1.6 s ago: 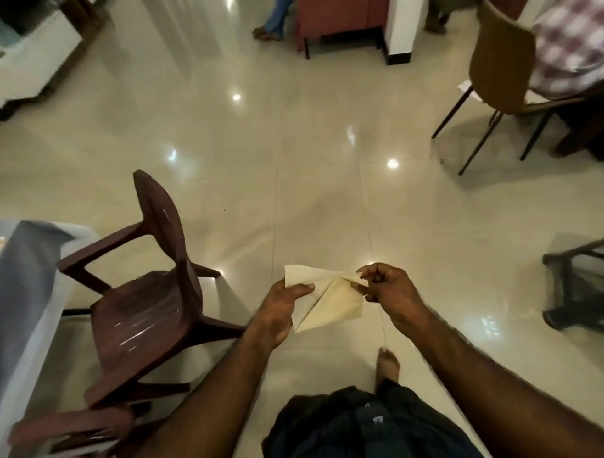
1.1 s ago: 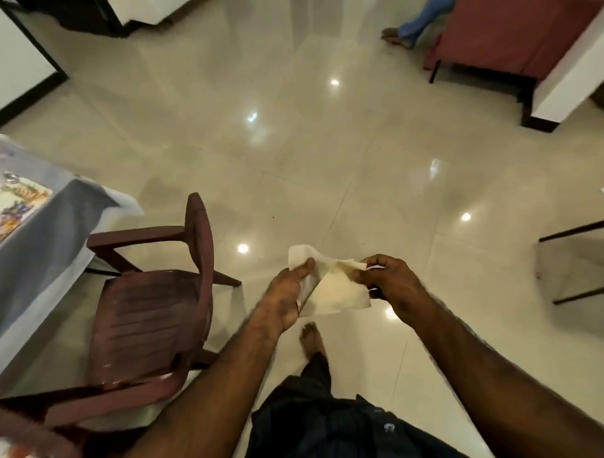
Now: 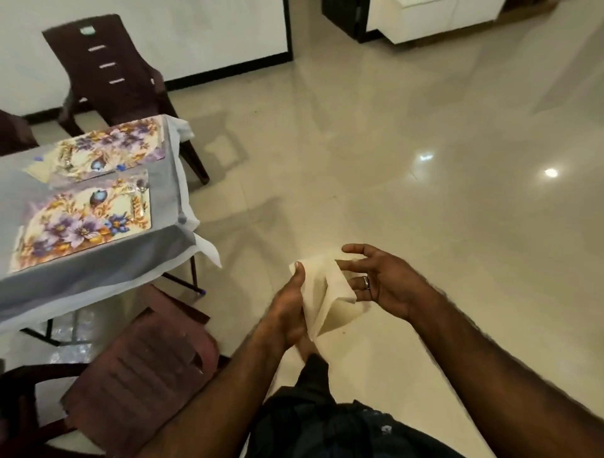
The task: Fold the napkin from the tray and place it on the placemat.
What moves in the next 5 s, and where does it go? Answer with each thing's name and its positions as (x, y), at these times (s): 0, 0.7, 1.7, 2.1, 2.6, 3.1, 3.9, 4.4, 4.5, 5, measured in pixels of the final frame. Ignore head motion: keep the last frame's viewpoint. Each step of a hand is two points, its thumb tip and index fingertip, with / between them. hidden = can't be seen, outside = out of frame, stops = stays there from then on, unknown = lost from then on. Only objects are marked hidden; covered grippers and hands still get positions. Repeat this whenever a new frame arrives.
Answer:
beige paper napkin: (323, 293) (230, 171) (93, 172) (52, 184) (76, 209) (86, 217) (89, 216) (76, 211) stops
left hand: (297, 264)/(326, 277) (193, 160)/(229, 162) (86, 185)/(86, 187) (44, 191)/(38, 198) (72, 219)/(56, 224) (86, 221)/(68, 226) (77, 229)/(54, 237) (76, 223)/(58, 234) (79, 218)/(71, 227) (70, 229)/(55, 233)
right hand: (352, 265)/(343, 253) (221, 139)/(207, 130) (85, 163)/(68, 164) (38, 170)/(38, 171) (64, 201)/(56, 201) (88, 207)/(71, 215) (79, 211)/(74, 211) (65, 205)/(62, 208) (64, 205)/(62, 207) (71, 201)/(63, 203)

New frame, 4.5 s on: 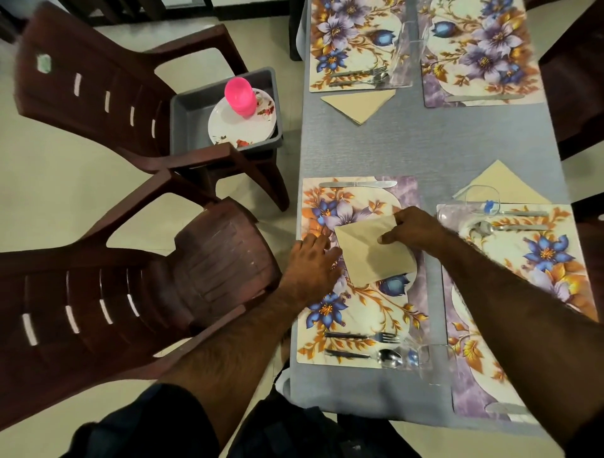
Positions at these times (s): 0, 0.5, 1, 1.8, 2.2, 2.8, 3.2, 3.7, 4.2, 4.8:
beige paper napkin: (373, 250) (365, 262) (364, 259) (361, 259) (362, 260) (375, 227) (375, 231) (379, 234) (389, 234) (371, 233)
left hand: (340, 267)/(336, 251) (322, 258)/(327, 235) (345, 281)/(334, 252) (333, 263)/(319, 231) (345, 255)/(343, 243) (343, 248)/(342, 238) (369, 287)/(360, 240) (347, 269)/(326, 235) (365, 246)/(356, 236) (354, 242)/(362, 219)
right hand: (378, 241)/(387, 230) (374, 259)/(379, 242) (394, 260)/(396, 231) (401, 265)/(409, 231) (379, 264)/(377, 237) (407, 249)/(404, 233) (377, 281)/(378, 244) (414, 281)/(428, 242) (409, 280)/(423, 251) (400, 242)/(386, 222)

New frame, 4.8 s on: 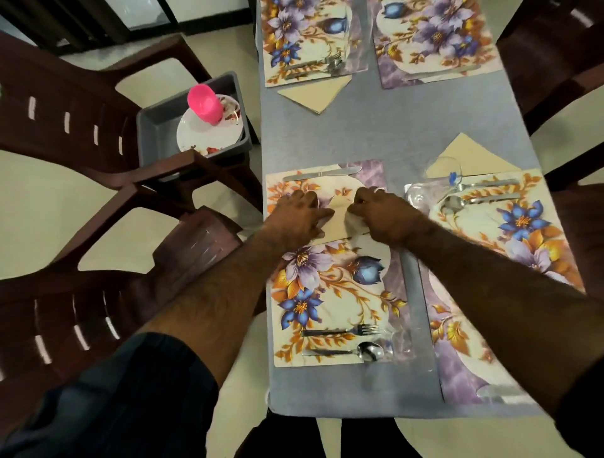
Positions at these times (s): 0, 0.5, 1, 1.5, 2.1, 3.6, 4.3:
beige paper napkin: (338, 221) (338, 220) (343, 226) (333, 211) (213, 376) (360, 399) (349, 412)
left hand: (323, 233)/(330, 208) (333, 239)/(316, 221) (322, 248)/(316, 245) (311, 215)/(312, 204) (204, 353)/(208, 332) (317, 371)/(298, 375) (291, 442)/(276, 391)
right hand: (370, 228)/(353, 209) (350, 230)/(367, 205) (355, 241)/(361, 228) (339, 247)/(342, 224) (235, 333)/(238, 325) (406, 366)/(412, 372) (350, 438)/(338, 405)

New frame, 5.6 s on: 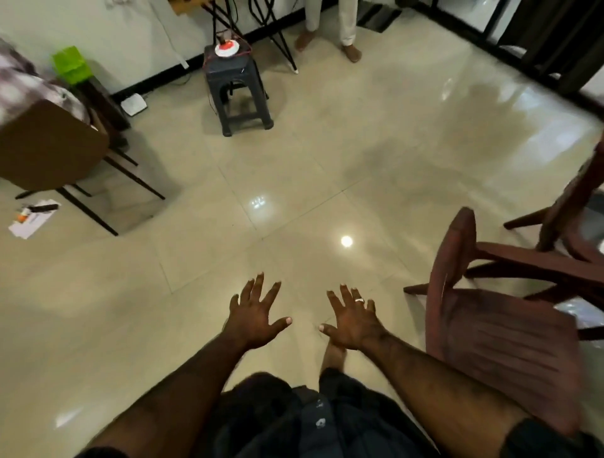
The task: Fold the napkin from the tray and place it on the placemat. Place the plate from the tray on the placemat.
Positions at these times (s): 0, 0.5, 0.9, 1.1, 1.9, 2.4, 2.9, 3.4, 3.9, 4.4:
left hand: (290, 316)/(275, 279) (314, 189)/(311, 174) (388, 133)/(383, 135) (425, 108)/(418, 111) (602, 16)/(596, 17) outside outside outside outside outside
right hand: (320, 324)/(332, 288) (359, 203)/(373, 190) (414, 165)/(424, 170) (450, 152)/(455, 160) outside outside outside outside outside outside

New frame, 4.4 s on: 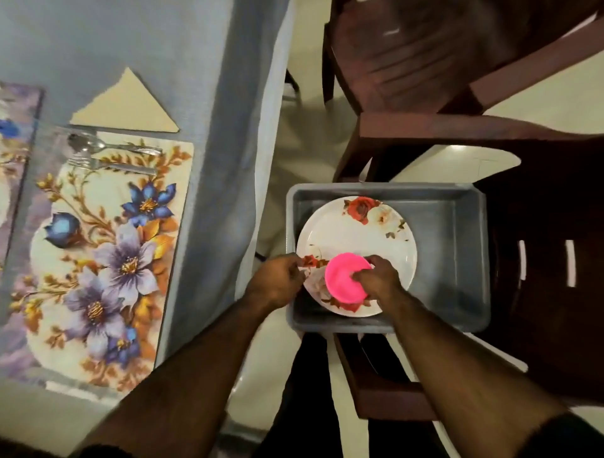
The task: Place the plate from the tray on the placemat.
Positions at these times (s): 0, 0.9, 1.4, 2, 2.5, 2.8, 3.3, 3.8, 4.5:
stack of pink plastic bowls: (348, 278) (455, 235) (448, 222) stops
white plate with red roses: (357, 255) (351, 256) (358, 252) (372, 261) (307, 327) outside outside outside outside
left hand: (305, 273)/(303, 272) (321, 216)/(313, 205) (332, 213)/(324, 208) (329, 208)/(325, 224) (124, 408)/(184, 362) outside outside outside outside
right hand: (352, 277)/(359, 264) (461, 239)/(444, 255) (411, 264)/(427, 256) (435, 269)/(431, 262) (407, 302)/(405, 290) (209, 437)/(220, 406) outside outside outside

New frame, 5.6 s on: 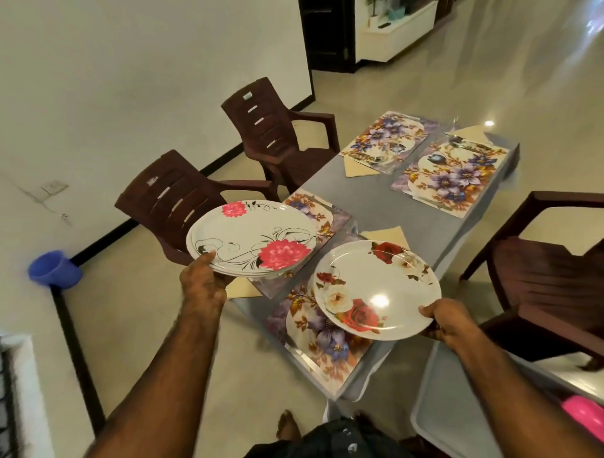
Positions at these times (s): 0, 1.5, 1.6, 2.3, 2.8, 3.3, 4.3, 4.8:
white plate with red roses: (377, 289) (340, 303) (340, 305) stops
white plate with pink flowers and black swirls: (252, 237) (265, 220) (265, 219) (267, 220) (229, 230) (209, 215) (283, 211) (287, 236)
stacked pair of white rose-patterned plates: hidden hidden hidden hidden hidden (200, 218) (203, 190) (201, 194)
left hand: (221, 253)/(220, 250) (226, 238)/(228, 234) (227, 237)/(228, 234) (229, 234)/(233, 233) (183, 237)/(196, 240) (159, 228)/(169, 225) (180, 204)/(179, 201) (178, 208)/(176, 207)
right hand: (420, 314)/(424, 304) (378, 328)/(390, 336) (375, 332)/(387, 339) (348, 265)/(350, 280) (270, 234)/(280, 231) (248, 219)/(256, 217) (302, 229)/(311, 230) (302, 255)/(315, 258)

